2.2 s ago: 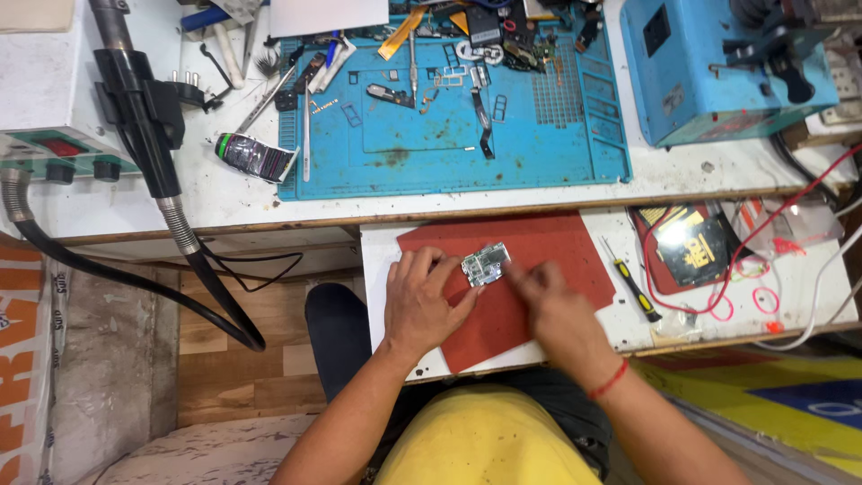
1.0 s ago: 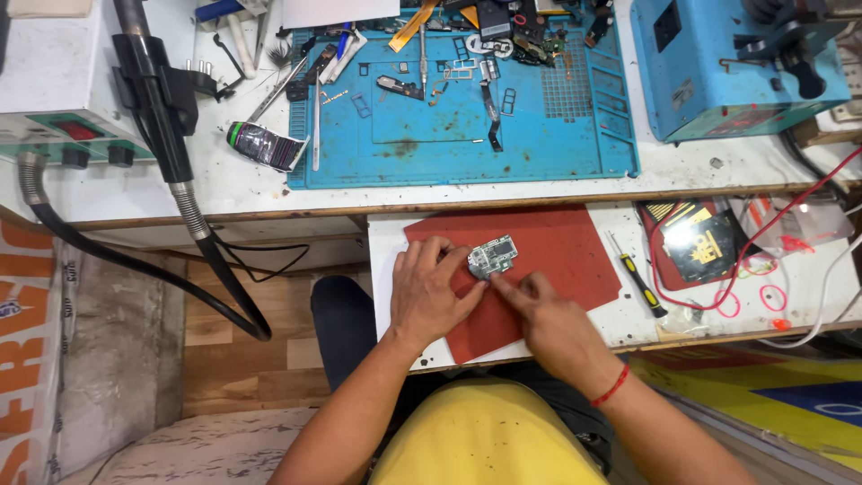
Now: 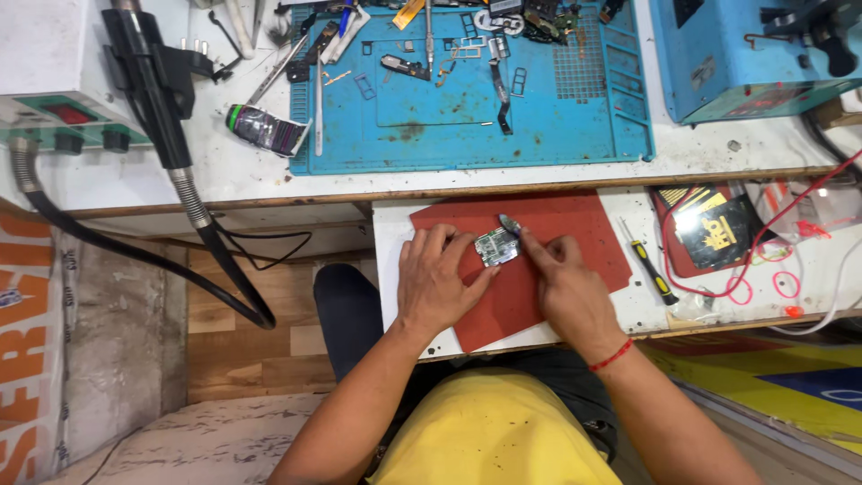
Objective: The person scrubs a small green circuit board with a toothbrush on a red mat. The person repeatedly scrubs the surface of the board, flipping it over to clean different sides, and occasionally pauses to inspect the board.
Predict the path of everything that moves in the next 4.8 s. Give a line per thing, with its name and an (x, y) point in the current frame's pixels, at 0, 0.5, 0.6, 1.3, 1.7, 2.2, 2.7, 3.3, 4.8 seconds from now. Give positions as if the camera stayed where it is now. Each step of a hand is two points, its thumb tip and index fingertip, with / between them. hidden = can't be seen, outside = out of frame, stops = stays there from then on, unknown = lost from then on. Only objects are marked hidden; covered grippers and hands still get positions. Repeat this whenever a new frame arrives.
purple toothbrush: (527, 241) (522, 262) (516, 261) (525, 236) (525, 238) (523, 264) (515, 266) (520, 265) (543, 245)
right hand: (547, 269)/(525, 231) (543, 285)/(512, 249) (544, 283)/(506, 251) (550, 264)/(515, 236) (555, 265)/(526, 232) (549, 293)/(518, 253) (541, 294)/(508, 254) (546, 296)/(515, 254) (561, 275)/(540, 236)

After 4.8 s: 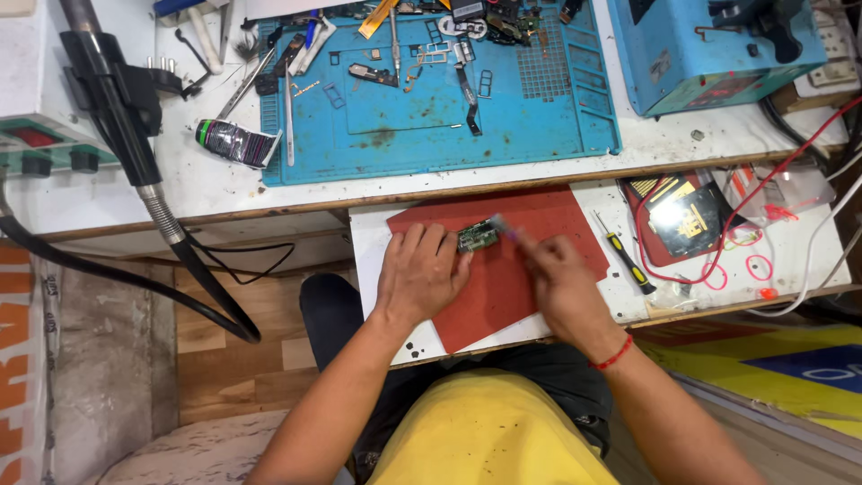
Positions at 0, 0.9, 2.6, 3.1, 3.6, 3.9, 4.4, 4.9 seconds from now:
small green circuit board: (477, 236) (466, 234) (464, 230) (464, 230) (464, 230) (461, 230) (461, 221) (467, 228)
purple toothbrush: (519, 240) (492, 266) (505, 223) (495, 230) (497, 237) (495, 232) (485, 232) (478, 253)
right hand: (537, 268)/(515, 230) (528, 297)/(485, 254) (526, 249)/(502, 217) (513, 252)/(491, 225) (516, 263)/(494, 230) (519, 263)/(492, 227) (511, 258)/(480, 224) (504, 282)/(475, 241)

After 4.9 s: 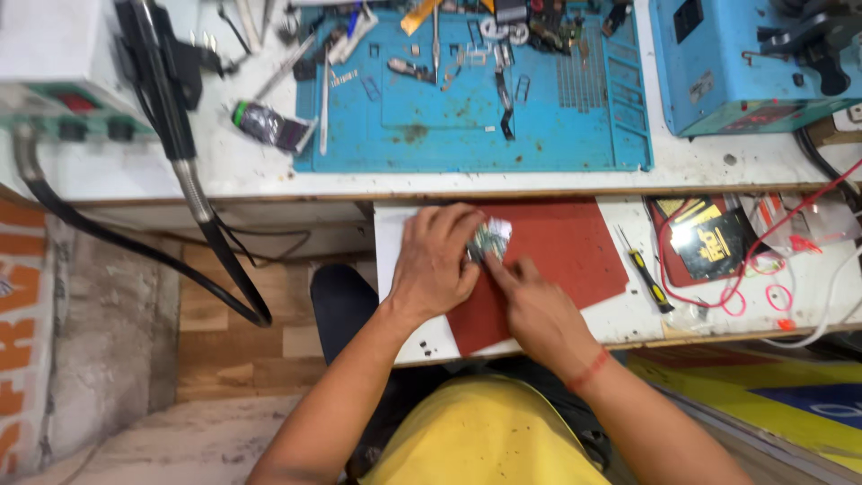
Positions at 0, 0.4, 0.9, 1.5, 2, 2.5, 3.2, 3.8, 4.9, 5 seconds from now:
small green circuit board: (489, 240) (490, 244) (484, 271) (482, 274) (482, 275) (477, 265) (481, 266) (487, 262) (481, 270) (487, 257)
purple toothbrush: (496, 265) (516, 279) (511, 282) (506, 286) (516, 289) (503, 278) (511, 280) (506, 282) (511, 268) (498, 282)
left hand: (468, 264)/(477, 219) (472, 278)/(498, 228) (495, 299)/(467, 263) (489, 291)/(460, 265) (482, 294)/(458, 266) (482, 286)/(453, 267) (484, 286)/(464, 262) (475, 289)/(459, 265) stops
right hand: (519, 296)/(493, 253) (540, 315)/(513, 270) (533, 316)/(509, 271) (533, 319)/(499, 272) (541, 322)/(510, 277) (528, 307)/(497, 268) (535, 312)/(503, 269) (528, 314)/(500, 265) (530, 298)/(508, 256) (524, 310)/(492, 268)

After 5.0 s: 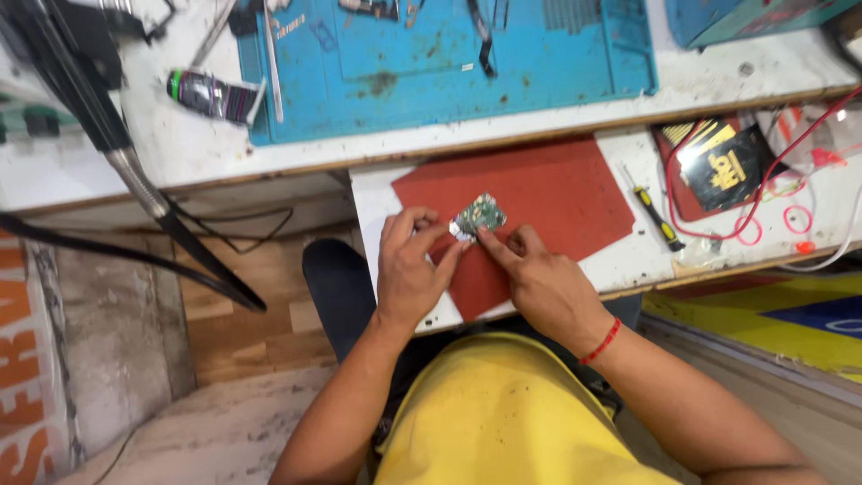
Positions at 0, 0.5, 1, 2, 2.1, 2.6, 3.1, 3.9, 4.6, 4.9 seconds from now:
small green circuit board: (477, 218) (476, 229) (476, 222) (471, 230) (476, 222) (475, 228) (477, 221) (477, 223) (485, 233) (487, 234)
purple toothbrush: (492, 244) (488, 260) (475, 242) (503, 224) (491, 246) (509, 241) (508, 245) (526, 243) (530, 237) (528, 232)
right hand: (521, 270)/(484, 230) (519, 290)/(482, 242) (511, 276)/(476, 231) (529, 257)/(501, 213) (521, 273)/(486, 233) (534, 271)/(506, 228) (534, 279)/(505, 232) (547, 277)/(525, 233) (558, 257)/(523, 226) (573, 243)/(519, 222)

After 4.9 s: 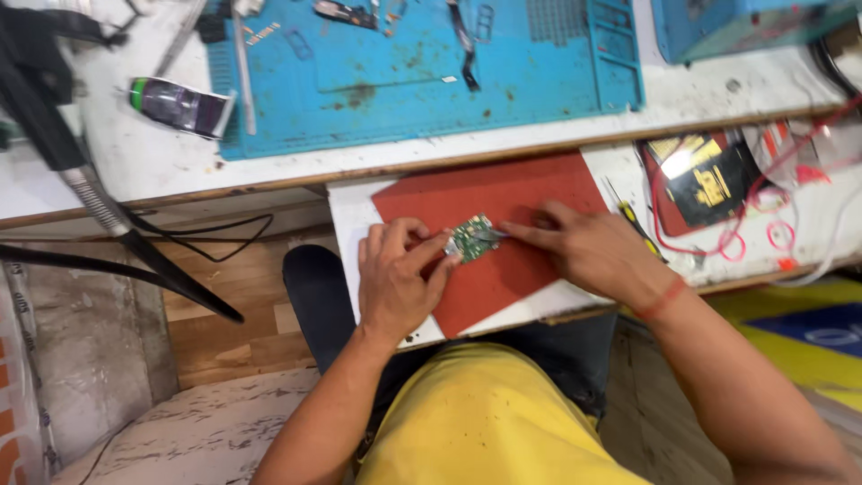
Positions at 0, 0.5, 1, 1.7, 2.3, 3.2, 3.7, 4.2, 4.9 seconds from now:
small green circuit board: (471, 238) (470, 236) (470, 232) (471, 249) (467, 220) (460, 231) (452, 218) stops
purple toothbrush: (516, 233) (517, 223) (505, 240) (547, 212) (493, 239) (497, 226) (486, 213) (481, 232) (489, 228)
left hand: (454, 259)/(446, 233) (454, 258)/(445, 232) (455, 251)/(447, 224) (475, 269)/(452, 241) (465, 263)/(445, 227) (453, 263)/(436, 236) (449, 281)/(446, 251) (452, 278)/(448, 250) (453, 274)/(447, 246)
right hand: (562, 244)/(506, 223) (566, 226)/(498, 218) (535, 266)/(500, 227) (561, 240)/(552, 213) (520, 268)/(485, 231) (523, 255)/(491, 212) (517, 247)/(484, 202) (515, 259)/(470, 223) (508, 255)/(478, 214)

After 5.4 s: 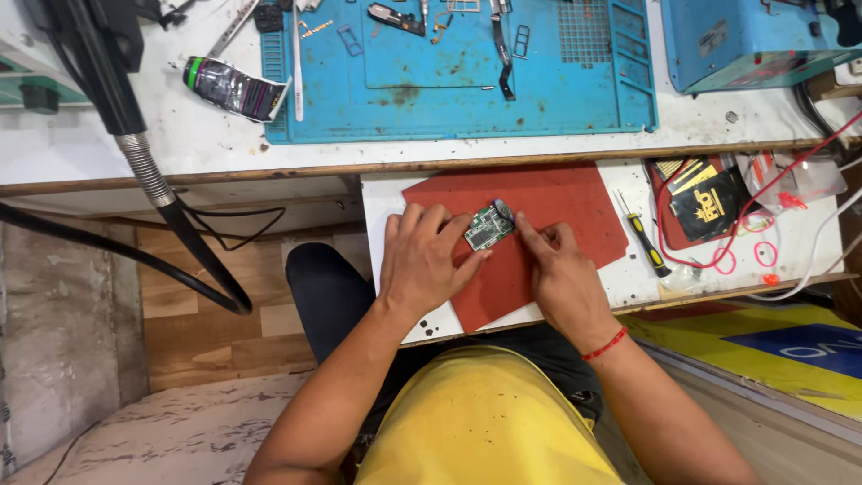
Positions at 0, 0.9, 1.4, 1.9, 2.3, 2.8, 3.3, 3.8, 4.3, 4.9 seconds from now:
small green circuit board: (489, 226) (489, 222) (486, 225) (478, 212) (478, 218) (481, 214) (482, 209) (493, 216) (476, 213) (473, 214)
purple toothbrush: (523, 228) (524, 228) (520, 216) (508, 220) (510, 227) (482, 231) (491, 242) (574, 234) (554, 223) (508, 210)
left hand: (483, 259)/(468, 221) (479, 248)/(465, 218) (480, 249)/(466, 219) (469, 243)/(459, 214) (466, 246)/(452, 228) (460, 245)/(454, 222) (450, 229)/(458, 204) (486, 232)/(505, 201) (471, 262)/(445, 231) (471, 237)/(452, 206)
right hand: (545, 258)/(521, 215) (546, 254)/(517, 212) (545, 243)/(516, 207) (534, 253)/(503, 210) (526, 250)/(500, 212) (512, 268)/(482, 224) (518, 270)/(485, 230) (578, 257)/(579, 225) (559, 250)/(553, 215) (534, 245)/(504, 201)

